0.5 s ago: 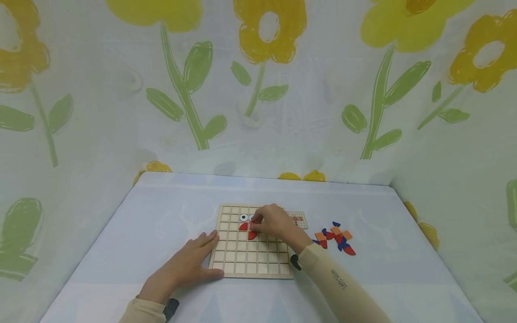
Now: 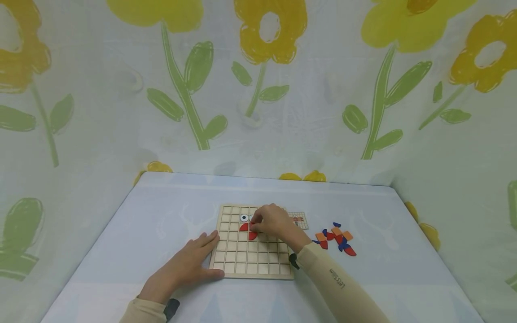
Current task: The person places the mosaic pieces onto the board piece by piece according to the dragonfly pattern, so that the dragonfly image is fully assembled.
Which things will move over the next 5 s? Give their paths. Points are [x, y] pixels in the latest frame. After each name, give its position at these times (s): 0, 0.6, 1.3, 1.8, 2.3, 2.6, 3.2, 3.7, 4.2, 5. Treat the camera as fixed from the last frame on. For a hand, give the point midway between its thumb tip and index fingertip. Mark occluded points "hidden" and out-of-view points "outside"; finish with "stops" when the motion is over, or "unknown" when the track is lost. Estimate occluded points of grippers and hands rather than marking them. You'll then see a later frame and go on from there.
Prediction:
right hand: [249, 229] [249, 229] [250, 228] [250, 228] [265, 217] [282, 216] [313, 234] [323, 255] [322, 257] [319, 258]

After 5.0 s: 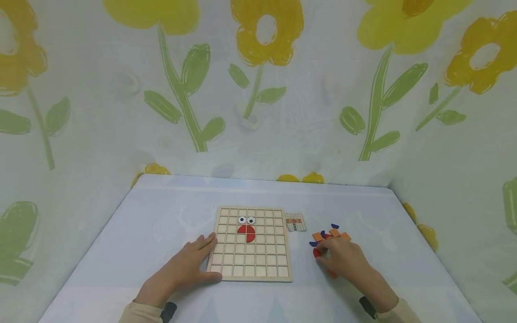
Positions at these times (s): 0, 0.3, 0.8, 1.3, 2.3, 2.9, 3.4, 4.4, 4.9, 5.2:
red quarter-circle tile: [317, 253] [316, 254] [316, 254] [316, 254] [274, 228] [246, 233] [242, 236] stops
right hand: [317, 259] [316, 260] [316, 260] [315, 260] [272, 232] [243, 238] [238, 240] [236, 241] [237, 241] [242, 240]

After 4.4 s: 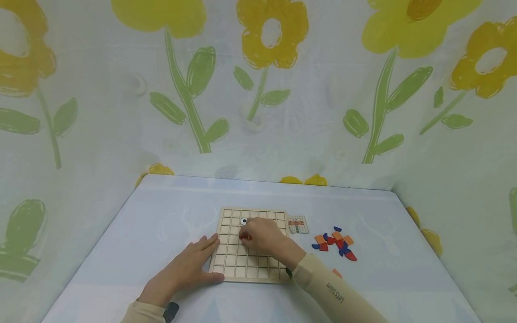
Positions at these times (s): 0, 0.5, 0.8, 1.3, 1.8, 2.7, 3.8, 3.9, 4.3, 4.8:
orange square tile: [348, 240] [348, 240] [348, 240] [348, 240] [348, 240] [347, 240] [344, 235] [339, 233] [321, 230] [300, 226]
right hand: [238, 242] [239, 241] [244, 240] [285, 234] [327, 233] [347, 242] [341, 238] [337, 237] [320, 235] [300, 229]

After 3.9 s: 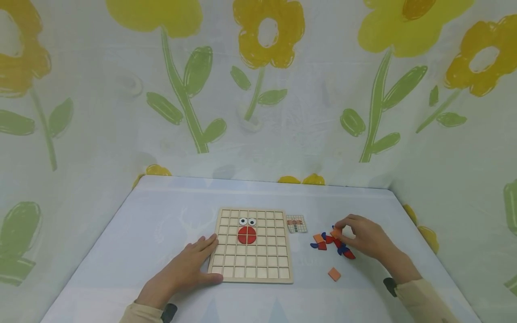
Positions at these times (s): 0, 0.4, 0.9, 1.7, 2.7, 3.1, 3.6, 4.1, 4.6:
orange square tile: [338, 231] [320, 229] [299, 225] [267, 224] [261, 231] stops
right hand: [335, 236] [319, 234] [299, 229] [264, 230] [258, 233] [257, 233] [262, 231] [295, 228] [331, 231]

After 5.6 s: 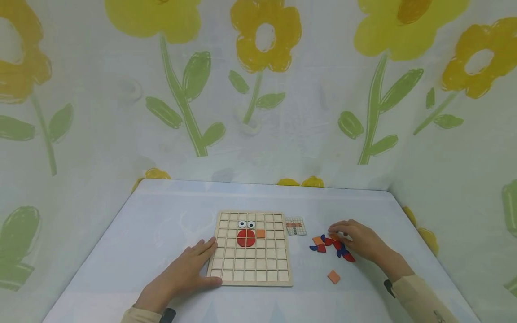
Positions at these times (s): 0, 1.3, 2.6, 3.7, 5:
orange square tile: [334, 236] [336, 236] [295, 230] [262, 239] [261, 243]
right hand: [332, 239] [334, 242] [294, 235] [258, 246] [272, 234]

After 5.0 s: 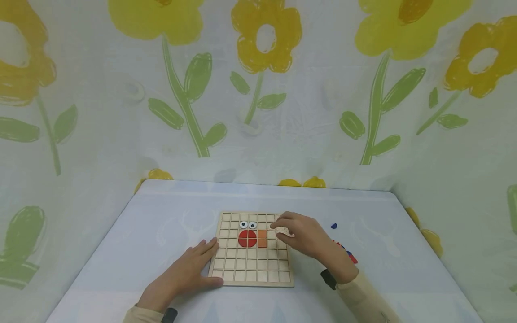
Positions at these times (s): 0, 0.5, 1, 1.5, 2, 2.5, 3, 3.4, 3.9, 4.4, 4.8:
orange square tile: [335, 278] [335, 278] [335, 278] [335, 278] [334, 278] [335, 278] [334, 278] [334, 279] [332, 276] [304, 252] [282, 236]
right hand: [273, 235] [301, 236] [333, 254] [331, 280] [332, 283] [333, 283] [332, 284] [331, 285] [329, 282] [304, 258] [282, 241]

